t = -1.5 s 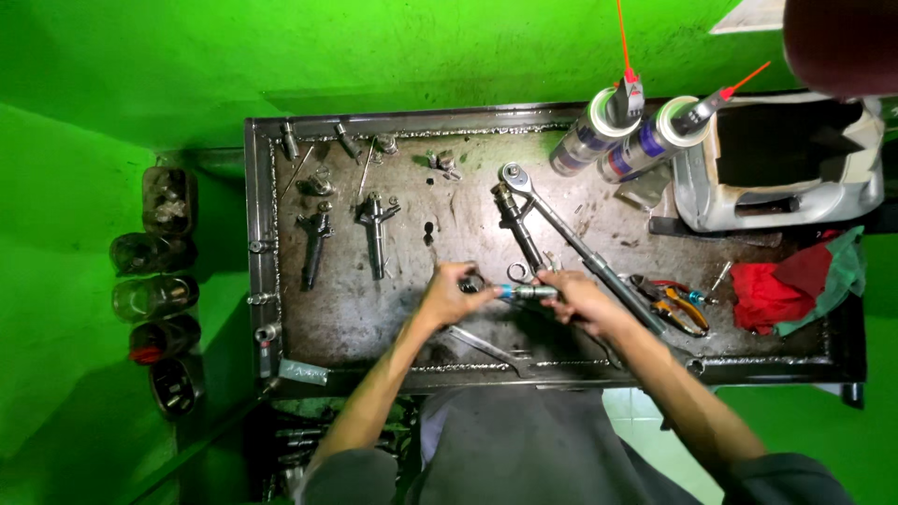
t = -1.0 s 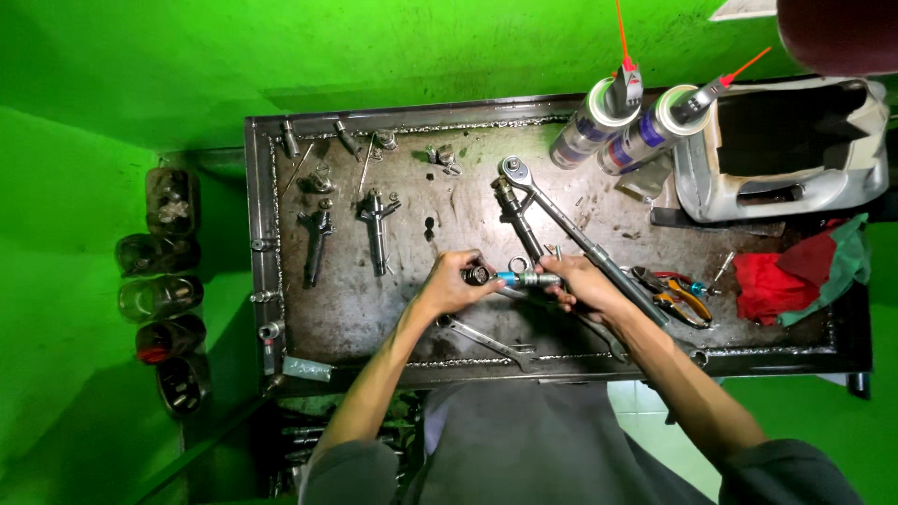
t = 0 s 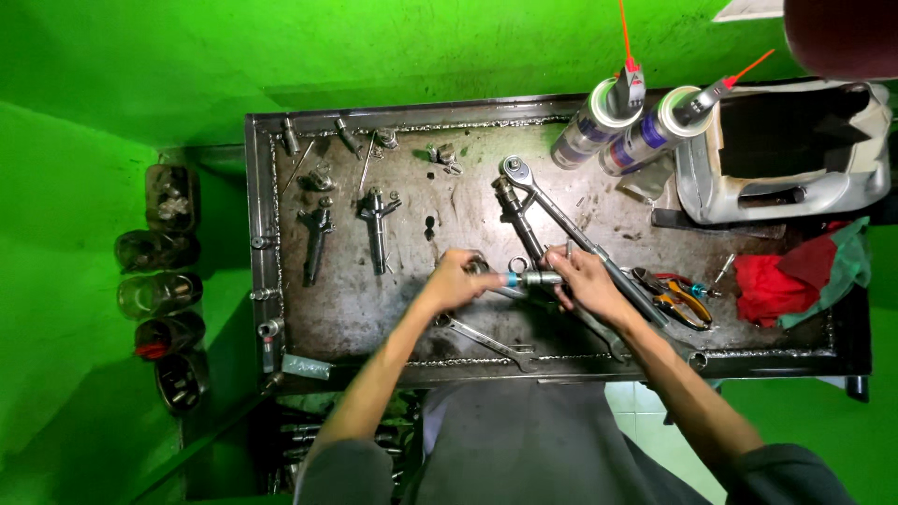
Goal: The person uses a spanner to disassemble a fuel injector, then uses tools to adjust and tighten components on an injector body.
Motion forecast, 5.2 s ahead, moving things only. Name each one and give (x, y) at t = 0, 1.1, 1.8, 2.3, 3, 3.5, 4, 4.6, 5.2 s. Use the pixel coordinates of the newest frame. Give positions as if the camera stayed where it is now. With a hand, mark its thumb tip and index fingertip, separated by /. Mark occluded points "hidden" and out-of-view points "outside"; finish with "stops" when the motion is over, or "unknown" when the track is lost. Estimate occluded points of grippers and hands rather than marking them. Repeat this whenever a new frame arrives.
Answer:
black fuel injector body: (477, 268) (446, 288) (467, 304) (457, 298) (453, 303) (441, 288) (459, 263) (448, 281) (465, 268)
silver T-handle tap wrench: (539, 279) (603, 226) (600, 213) stops
small tool with blue knob: (509, 281) (481, 261) (493, 273) (503, 281) (491, 275) (482, 270) (485, 271) stops
left hand: (504, 284)/(488, 286) (473, 274)/(468, 264) (501, 273)/(495, 286) (497, 268)/(493, 283) (481, 265)/(479, 281) (474, 257)/(466, 267) (490, 266)/(473, 274) (481, 264)/(472, 270) (483, 267)/(465, 270)
right hand: (548, 255)/(545, 267) (603, 239)/(607, 226) (507, 275)/(516, 296) (496, 284)/(496, 276) (485, 278)/(502, 288) (470, 278)/(471, 264) (481, 249)/(488, 274) (476, 278)/(475, 266) (500, 258)/(502, 290)

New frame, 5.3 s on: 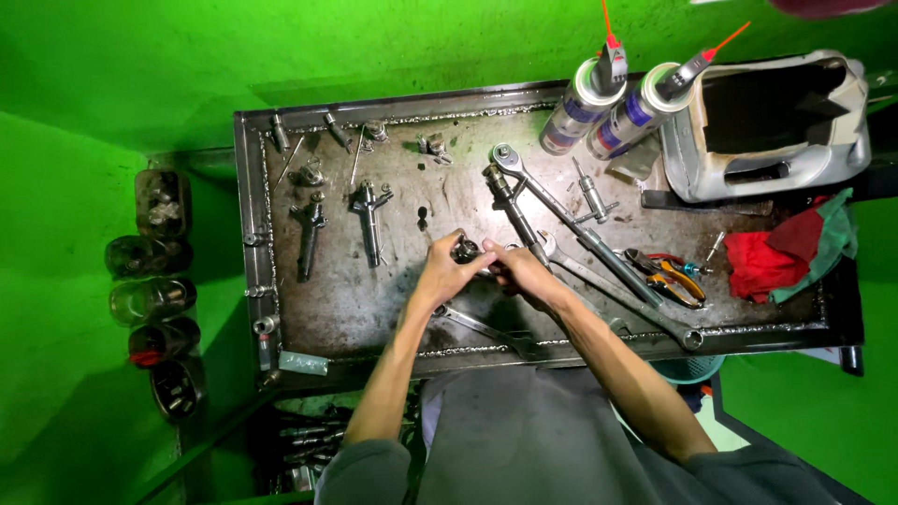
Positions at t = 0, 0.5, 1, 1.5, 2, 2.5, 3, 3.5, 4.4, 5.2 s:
black fuel injector body: (463, 252) (450, 285) (449, 265) (447, 282) (442, 283) (437, 280) (437, 280) (433, 283) (428, 260) (424, 267)
left hand: (492, 257)/(468, 258) (478, 251)/(469, 260) (484, 247)/(471, 258) (479, 237)/(476, 253) (465, 237)/(465, 248) (465, 240)/(462, 254) (464, 242)/(460, 254) (460, 244)/(455, 257) (438, 259)/(428, 257) (441, 270)/(433, 283)
right hand: (486, 247)/(493, 270) (477, 271)/(480, 264) (485, 246)/(482, 251) (474, 272)/(470, 245) (471, 266)/(466, 257) (477, 262)/(474, 250) (472, 253)/(471, 258) (470, 270)/(471, 254) (503, 263)/(496, 247) (525, 282)/(519, 270)

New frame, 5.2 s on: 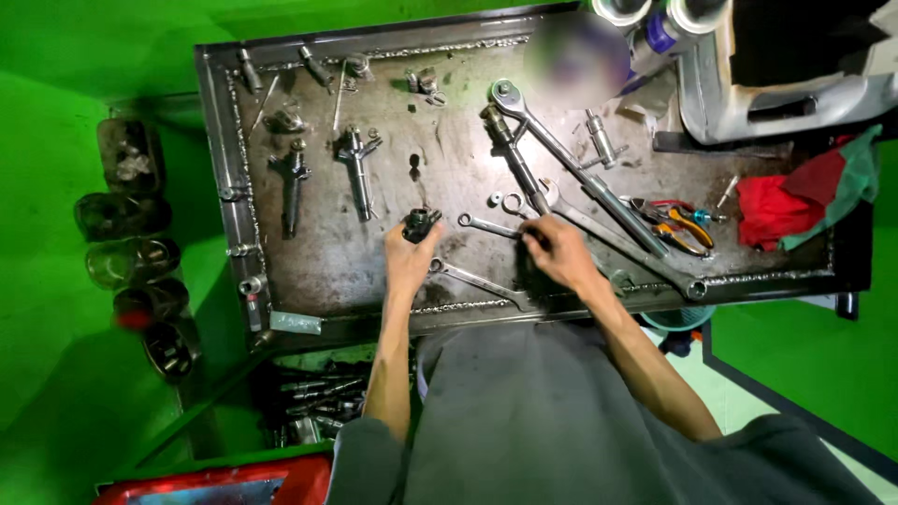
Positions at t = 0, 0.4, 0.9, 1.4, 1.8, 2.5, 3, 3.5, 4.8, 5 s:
black fuel injector body: (418, 224) (484, 228) (609, 237) (677, 241) (602, 263) (494, 258) (478, 238) (488, 217) (469, 215) (459, 216)
teal-knob tool with metal nut: (700, 216) (700, 216) (707, 222) (736, 209) (742, 240) (588, 228) (560, 207) (550, 195) (546, 188) (561, 184)
left hand: (435, 228)/(428, 241) (513, 230)/(495, 251) (649, 221)/(626, 239) (705, 219)/(687, 237) (617, 246)/(621, 233) (502, 240)/(494, 265) (479, 214)/(463, 246) (481, 206)/(509, 215) (499, 212)/(503, 201) (489, 209)/(491, 202)
right hand: (524, 238)/(519, 225) (542, 236)/(538, 222) (689, 223)/(712, 204) (716, 220)/(706, 196) (717, 263)/(711, 226) (579, 242)/(580, 225) (549, 220)/(553, 199) (542, 207)/(543, 188) (545, 201)/(538, 162) (553, 194)/(549, 176)

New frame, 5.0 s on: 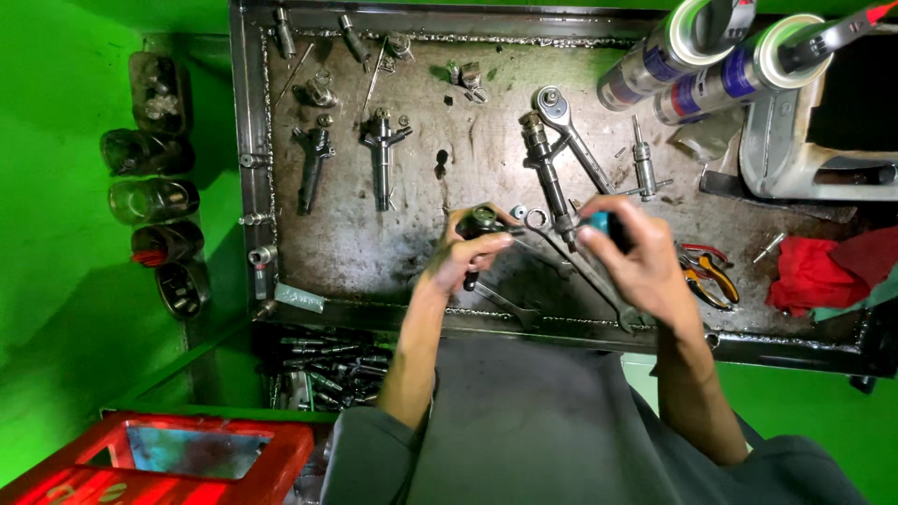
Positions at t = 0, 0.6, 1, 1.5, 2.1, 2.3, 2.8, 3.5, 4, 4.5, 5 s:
black fuel injector body: (478, 238) (474, 250) (502, 255) (498, 256) (464, 179) (470, 159) (452, 166) stops
fuel injector with brass-colored top: (544, 166) (544, 166) (544, 166) (544, 166) (541, 157) (544, 156) (512, 180) (496, 228) (520, 234) (538, 236) (516, 226)
left hand: (511, 237)/(515, 228) (496, 250)/(502, 235) (515, 258)/(530, 247) (510, 239)/(524, 243) (478, 191)/(454, 167) (477, 175)/(467, 141) (540, 191)/(526, 170) (533, 252)/(522, 223) (555, 253)/(556, 222) (548, 254)/(558, 222) (522, 238)/(533, 188)
right hand: (583, 233)/(582, 213) (586, 234)/(597, 212) (523, 273)/(528, 256) (517, 262)/(518, 246) (551, 204)/(558, 185) (544, 193)/(564, 162) (521, 234)/(532, 197) (602, 238)/(607, 217) (549, 264)/(560, 235) (549, 255)/(556, 231) (524, 234)/(532, 221)

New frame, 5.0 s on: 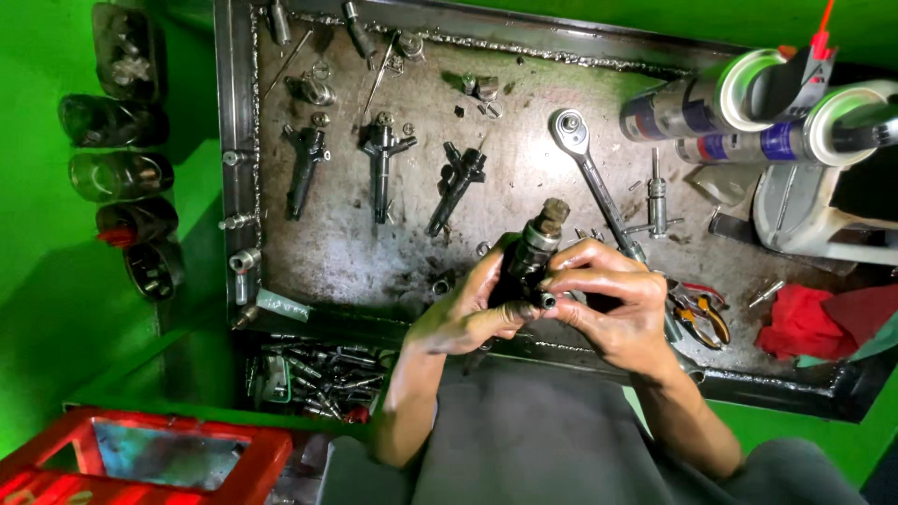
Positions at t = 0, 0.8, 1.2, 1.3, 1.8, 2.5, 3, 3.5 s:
fuel injector with brass-colored top: (523, 267) (509, 235) (485, 273) (497, 287) (487, 315) (442, 315) (442, 330) (518, 314)
small tool with blue knob: hidden hidden hidden hidden hidden (726, 294) (537, 236) (579, 316)
teal-knob tool with metal nut: (611, 257) (611, 257) (611, 257) (611, 257) (639, 290) (639, 288) (639, 288) hidden
left hand: (536, 305)/(552, 248) (548, 266)/(515, 222) (516, 285)/(484, 258) (526, 297)/(505, 280) (514, 321)/(489, 295) (461, 298)/(443, 294) (468, 305)/(449, 299) (546, 316)/(528, 285)
right hand: (540, 306)/(551, 293) (592, 265)/(592, 250) (640, 265)/(648, 252) (601, 277)/(615, 259) (632, 305)/(646, 286) (709, 295)/(733, 284) (534, 243)/(540, 227) (572, 330)/(576, 307)

